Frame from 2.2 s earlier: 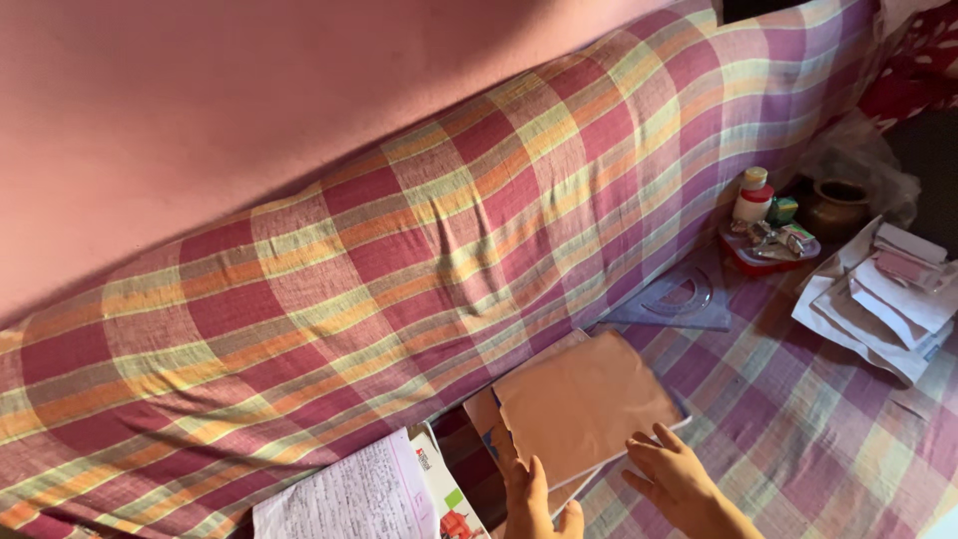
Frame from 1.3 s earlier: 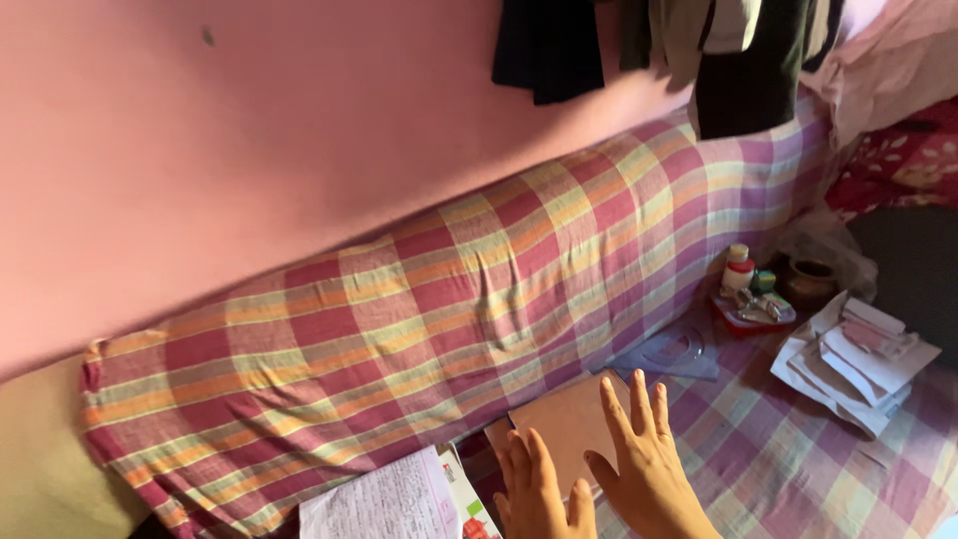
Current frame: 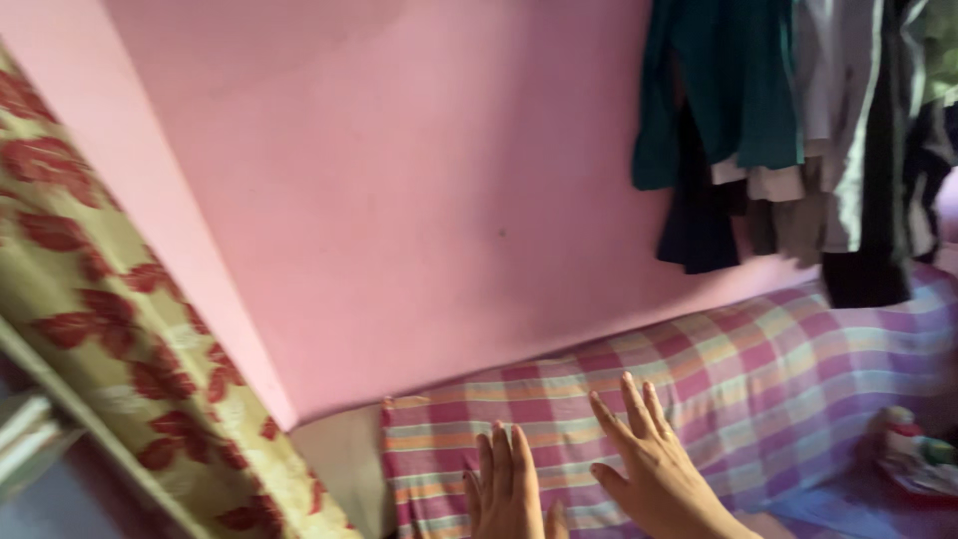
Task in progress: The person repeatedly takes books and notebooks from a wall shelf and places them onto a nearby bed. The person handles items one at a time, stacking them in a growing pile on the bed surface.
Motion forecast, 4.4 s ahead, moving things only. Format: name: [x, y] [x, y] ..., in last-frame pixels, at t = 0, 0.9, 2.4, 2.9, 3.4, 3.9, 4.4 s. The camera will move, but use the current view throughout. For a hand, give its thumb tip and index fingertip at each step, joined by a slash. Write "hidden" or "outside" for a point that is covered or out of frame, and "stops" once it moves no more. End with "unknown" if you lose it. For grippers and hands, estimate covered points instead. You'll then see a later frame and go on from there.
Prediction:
left hand: [556, 493]/[510, 426] [255, 528]/[180, 425] outside outside outside outside outside
right hand: [597, 470]/[589, 392] [421, 485]/[400, 376] outside/[17, 511] outside outside outside outside

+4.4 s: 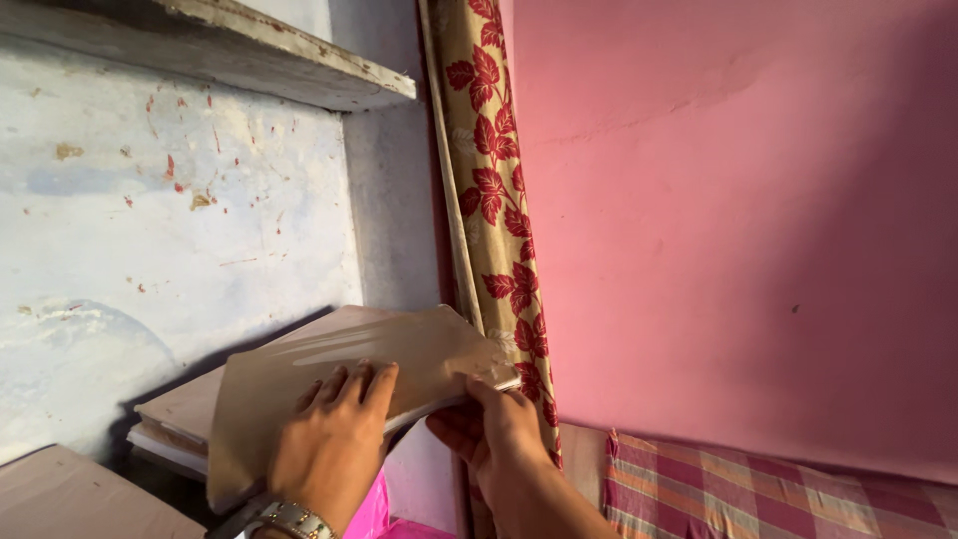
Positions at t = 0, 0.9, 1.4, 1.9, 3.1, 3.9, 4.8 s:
glossy olive-brown covered notebook: [352, 386] [561, 294] [677, 348] [874, 436] outside outside outside
left hand: [367, 411]/[388, 355] [498, 404]/[480, 291] [743, 508]/[652, 408] outside/[793, 496] outside outside outside
right hand: [478, 378]/[459, 382] [582, 291]/[571, 289] [684, 380]/[683, 366] [893, 469]/[887, 431] outside outside outside

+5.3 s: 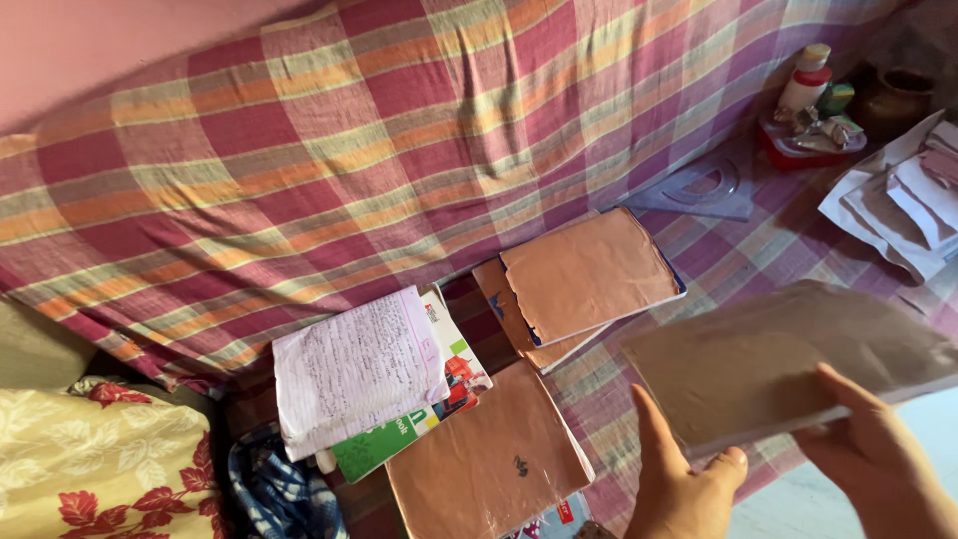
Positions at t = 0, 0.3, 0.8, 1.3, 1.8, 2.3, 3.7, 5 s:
glossy olive-brown covered notebook: [778, 364] [737, 402] [705, 377] [692, 382] [691, 408] stops
left hand: [736, 449]/[643, 396] [709, 434]/[631, 381] [683, 435]/[635, 392] [647, 420]/[616, 345] [625, 420]/[598, 331] [539, 414]/[531, 302] unknown
right hand: [822, 376]/[809, 379] [767, 390]/[759, 396] [752, 387]/[738, 394] [731, 388]/[728, 391] [684, 362]/[736, 329] [631, 341]/[679, 258] unknown

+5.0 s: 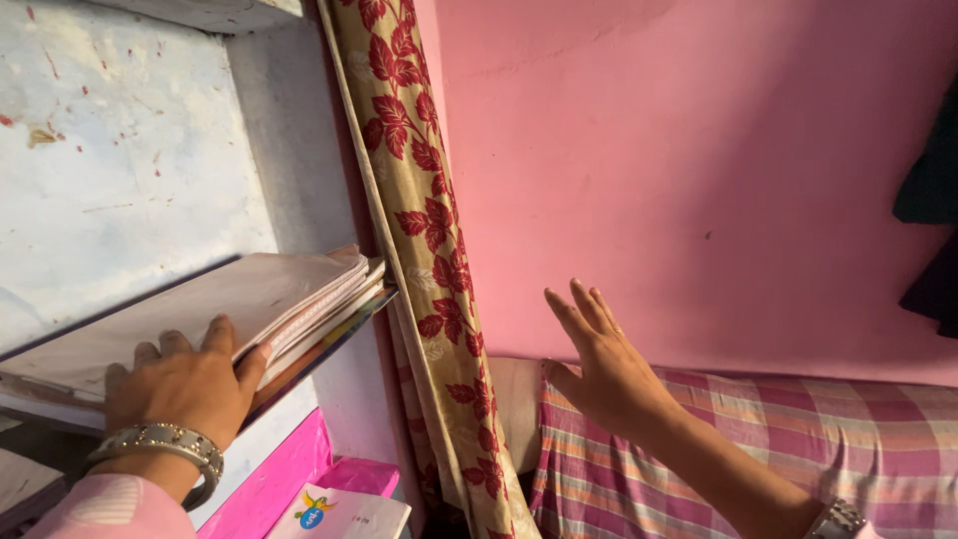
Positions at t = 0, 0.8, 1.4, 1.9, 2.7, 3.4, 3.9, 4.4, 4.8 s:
worn pale pinkish-brown covered notebook: [195, 322] [202, 330] [283, 324] [551, 398] [796, 367] [893, 436] [934, 482] outside outside
left hand: [263, 348]/[219, 324] [257, 362]/[262, 359] [336, 345]/[324, 347] [533, 414]/[529, 401] [720, 398]/[603, 341] [799, 420]/[792, 418] [852, 460]/[831, 448] [870, 533]/[866, 538] outside
right hand: [547, 371]/[547, 288] [517, 376]/[520, 306] [499, 338]/[479, 352] [588, 360]/[563, 386] [818, 372]/[796, 373] [943, 469]/[920, 465] outside outside outside

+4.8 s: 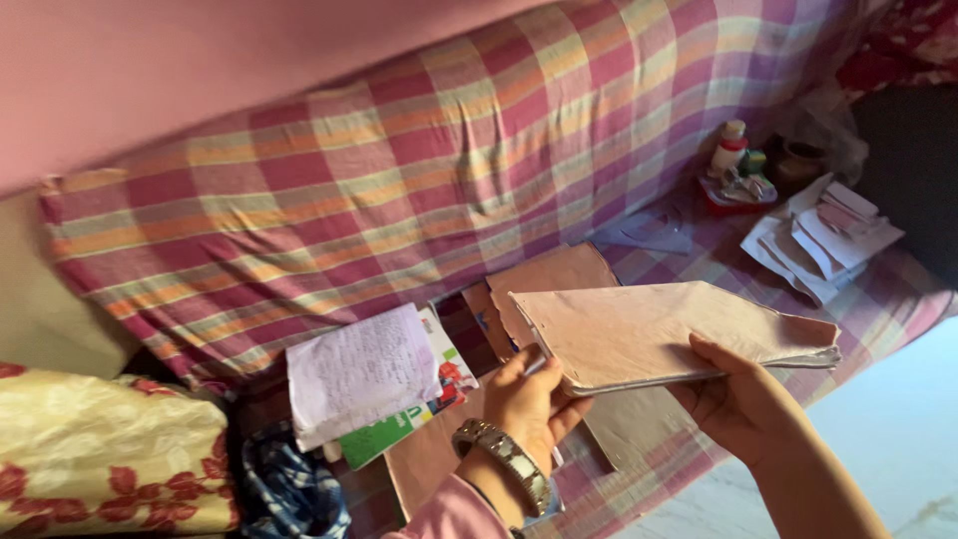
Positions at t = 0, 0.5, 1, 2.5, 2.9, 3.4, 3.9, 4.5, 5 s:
worn pale pinkish-brown covered notebook: [659, 334] [689, 389] [658, 388] [621, 388] [621, 388] [621, 388] [621, 388] hidden hidden
left hand: [555, 361]/[553, 347] [581, 394]/[576, 357] [571, 415]/[570, 359] [565, 387]/[559, 321] [545, 368]/[545, 295] [513, 333]/[496, 223] [403, 264]/[367, 99] unknown
right hand: [705, 341]/[691, 339] [689, 394]/[684, 399] [660, 389]/[654, 395] [638, 325]/[672, 297] [596, 302]/[655, 240] [600, 262]/[649, 163] [488, 209]/outside unknown

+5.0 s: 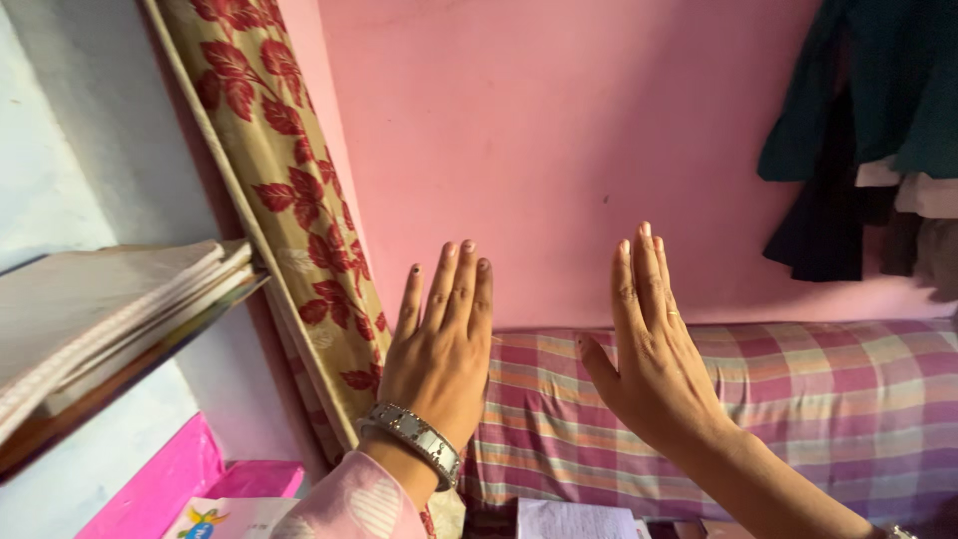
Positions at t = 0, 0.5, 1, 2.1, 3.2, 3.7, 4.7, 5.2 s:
pinkish-brown plastic-covered notebook: [82, 311] [82, 311] [82, 311] outside outside [115, 385] [509, 359] [597, 415]
left hand: [462, 334]/[479, 258] [303, 340]/[293, 254] [161, 400]/[107, 299] [92, 373]/[81, 375] [119, 376]/[134, 351] [237, 400]/[255, 374] [376, 378]/[398, 374] [501, 400]/[503, 390]
right hand: [586, 342]/[623, 242] [507, 336]/[529, 228] [446, 335]/[457, 226] [397, 387]/[394, 307] [325, 386]/[362, 345] [295, 326]/[265, 368] [552, 348]/[529, 353] [664, 396]/[638, 404]

